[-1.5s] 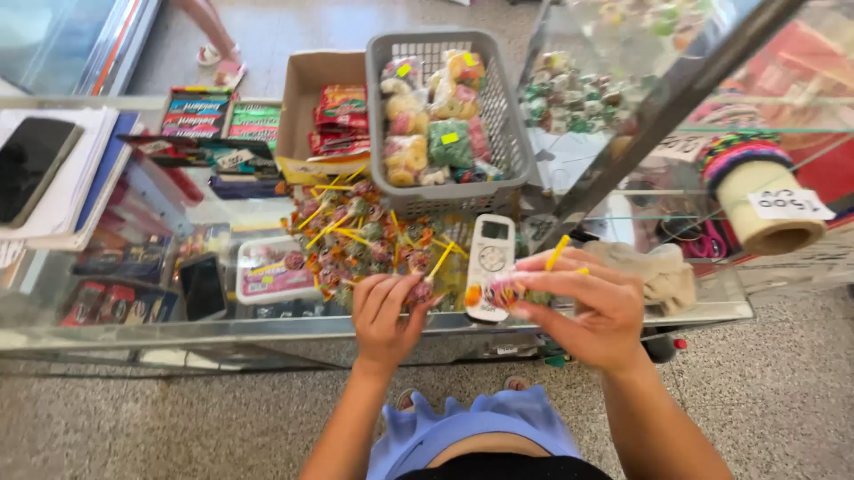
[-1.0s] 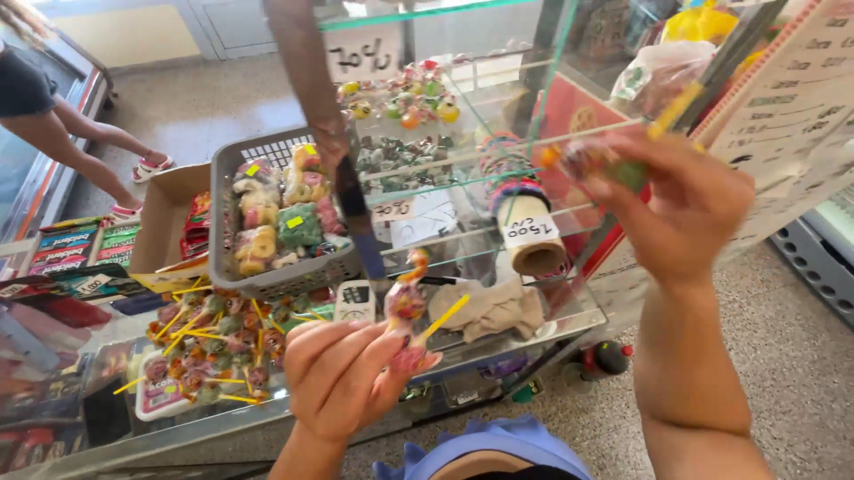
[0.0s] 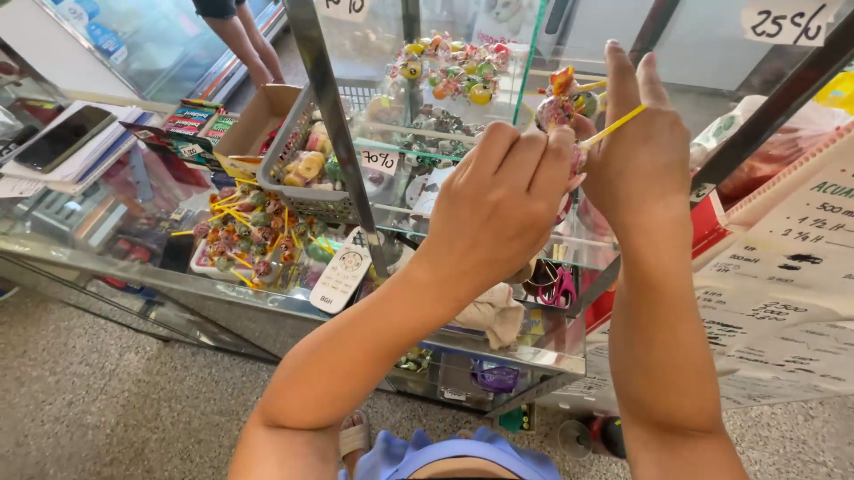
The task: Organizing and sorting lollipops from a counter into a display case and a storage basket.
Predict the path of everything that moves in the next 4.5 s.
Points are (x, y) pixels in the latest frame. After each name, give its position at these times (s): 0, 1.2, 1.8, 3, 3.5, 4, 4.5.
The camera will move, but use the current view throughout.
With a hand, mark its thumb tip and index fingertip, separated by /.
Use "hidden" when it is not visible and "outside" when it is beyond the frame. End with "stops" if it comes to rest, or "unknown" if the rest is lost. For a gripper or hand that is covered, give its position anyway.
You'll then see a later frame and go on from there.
bunch of pink lollipops: (560, 127) (576, 107) (602, 86) (522, 78) (522, 78) (522, 78) hidden
left hand: (557, 151)/(558, 136) (568, 132)/(567, 144) (585, 144)/(584, 129) (284, 252)/(286, 267) (229, 223)/(224, 221) (263, 207)/(255, 203) (220, 236)/(195, 202)
right hand: (581, 123)/(614, 49) (581, 99)/(684, 22) (582, 127)/(607, 55) (285, 249)/(290, 248) (480, 172)/(524, 148) (520, 159)/(525, 149) (171, 258)/(172, 244)

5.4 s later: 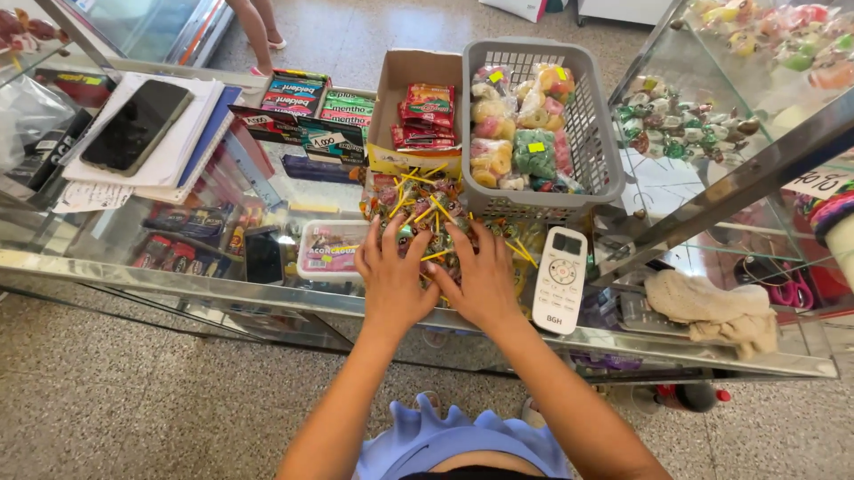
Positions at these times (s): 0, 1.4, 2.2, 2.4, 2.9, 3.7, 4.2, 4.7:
bunch of green and red lollipops: hidden (401, 258) (408, 265) (409, 271) (401, 285) (369, 301) (411, 291) (569, 301)
bunch of red and orange lollipops: hidden (459, 260) (465, 259) (466, 262) (462, 270) (466, 275) (474, 281) outside
left hand: (428, 277)/(429, 236) (427, 266)/(417, 253) (421, 266)/(411, 253) (428, 270)/(418, 258) (416, 279)/(404, 280) (351, 272)/(362, 281) (399, 260)/(397, 260) (590, 283)/(585, 284)
right hand: (431, 267)/(448, 224) (450, 259)/(457, 247) (457, 256)/(463, 246) (455, 256)/(461, 246) (448, 271)/(442, 255) (455, 272)/(453, 256) (458, 273)/(457, 262) (836, 367)/outside

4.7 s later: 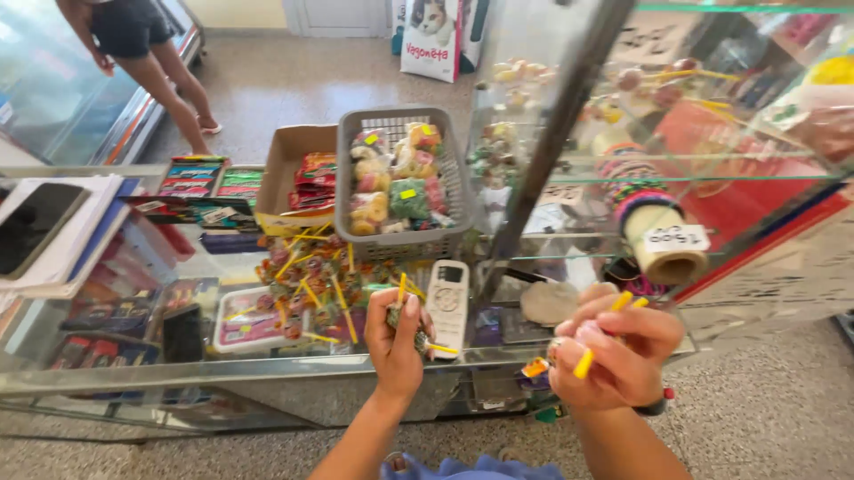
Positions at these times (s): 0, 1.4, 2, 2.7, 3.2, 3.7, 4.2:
bunch of green and red lollipops: (407, 325) (659, 62) (646, 96) (646, 96) (646, 96) hidden hidden
bunch of red and orange lollipops: (587, 344) outside (750, 106) (700, 98) hidden hidden hidden
left hand: (411, 306)/(410, 307) (721, 88)/(709, 79) (826, 295)/(794, 276) (767, 273)/(748, 282) (643, 254)/(654, 246) (342, 294)/(317, 261) (295, 275)/(265, 248)
right hand: (566, 338)/(575, 343) outside (752, 116)/(751, 111) (680, 120)/(696, 89) outside (467, 328)/(460, 307) (320, 317)/(310, 266)

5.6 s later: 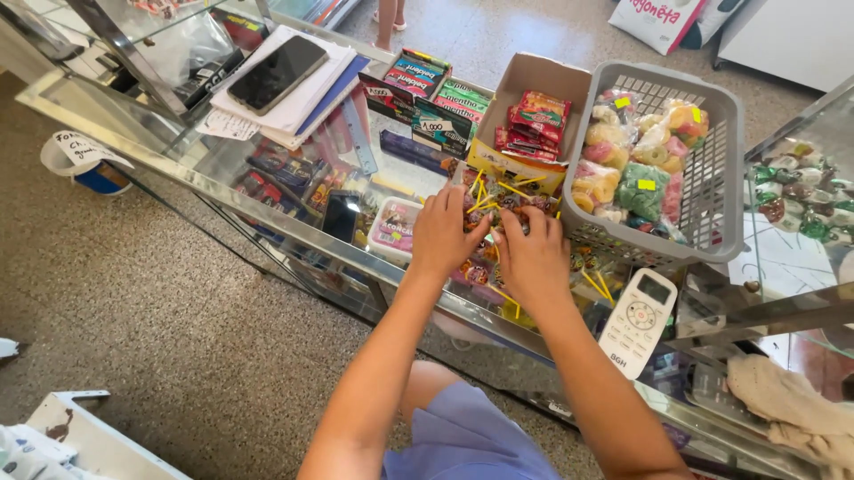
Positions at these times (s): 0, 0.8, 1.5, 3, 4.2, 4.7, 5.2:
bunch of yellow-stick lollipops: (463, 213) (466, 206) (456, 201) (401, 192) (590, 275) outside outside
bunch of red-wrapped lollipops: (510, 220) (513, 206) (517, 199) (517, 215) (713, 350) outside outside
left hand: (490, 221)/(464, 192) (493, 213)/(466, 194) (474, 199)/(461, 197) (428, 181)/(401, 182) (633, 300)/(609, 259) outside outside
right hand: (499, 236)/(506, 213) (504, 228)/(503, 209) (509, 226)/(509, 210) (513, 223)/(511, 199) (704, 372)/(712, 322) outside outside

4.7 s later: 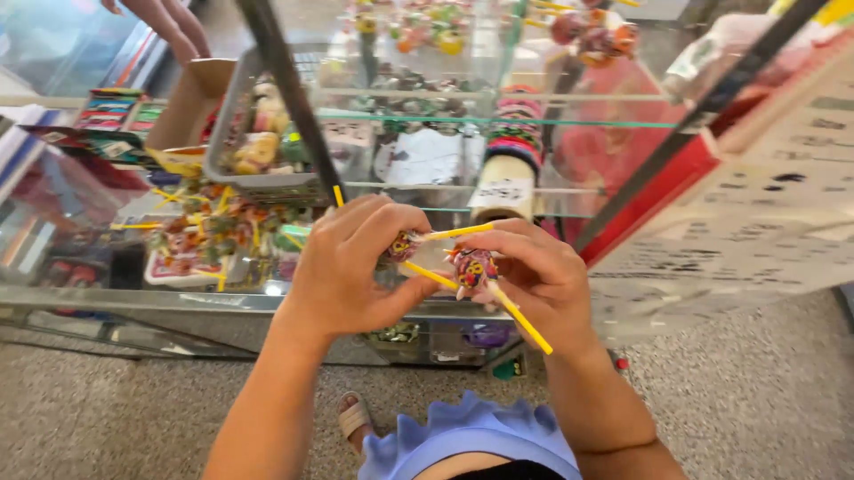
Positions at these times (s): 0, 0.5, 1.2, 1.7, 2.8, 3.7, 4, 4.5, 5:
bunch of yellow-stick lollipops: (403, 248) (592, 44) (556, 8) (539, 13) hidden hidden hidden hidden hidden
bunch of red-wrapped lollipops: (475, 269) (703, 275) (792, 146) (585, 28) hidden hidden hidden hidden hidden
small bunch of pink lollipops: hidden hidden hidden hidden hidden (158, 260) (158, 260) (152, 265) (115, 264)
left hand: (452, 281)/(429, 231) (592, 97)/(592, 47) (592, 35)/(562, 22) (607, 169)/(593, 105) (181, 230)/(154, 212) (182, 265)/(167, 247) (191, 262)/(175, 252) (200, 267)/(166, 261) (173, 257)/(130, 261)
right hand: (465, 288)/(465, 245) (708, 295)/(693, 250) (824, 169)/(806, 95) (580, 49)/(603, 15) (482, 137)/(491, 187) (175, 256)/(173, 229) (195, 253)/(192, 230) (204, 247)/(195, 229) (202, 247)/(191, 224)

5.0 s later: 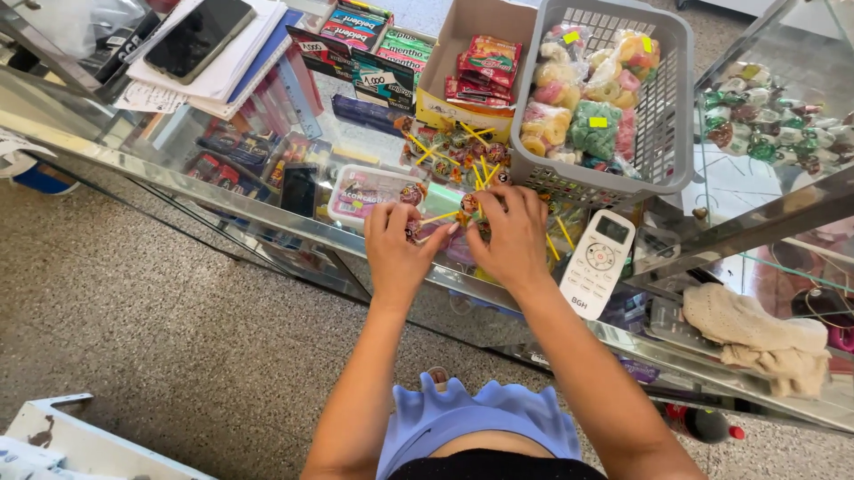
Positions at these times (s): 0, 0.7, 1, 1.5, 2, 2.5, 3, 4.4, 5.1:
small bunch of pink lollipops: (415, 228) (416, 233) (419, 232) (420, 234) (422, 231) (421, 224) (493, 218) outside outside
bunch of orange and green lollipops: (475, 213) (479, 221) (481, 218) (486, 214) (499, 213) (520, 230) (759, 337) outside hidden
left hand: (452, 229)/(414, 223) (455, 232)/(420, 226) (456, 232)/(421, 226) (457, 231)/(422, 226) (458, 233)/(423, 227) (458, 228)/(422, 222) (517, 227)/(487, 223) outside outside
right hand: (475, 225)/(475, 197) (472, 237)/(472, 207) (461, 234)/(465, 207) (470, 213)/(476, 202) (478, 208)/(490, 192) (495, 231)/(507, 216) (712, 343)/(742, 328) outside outside

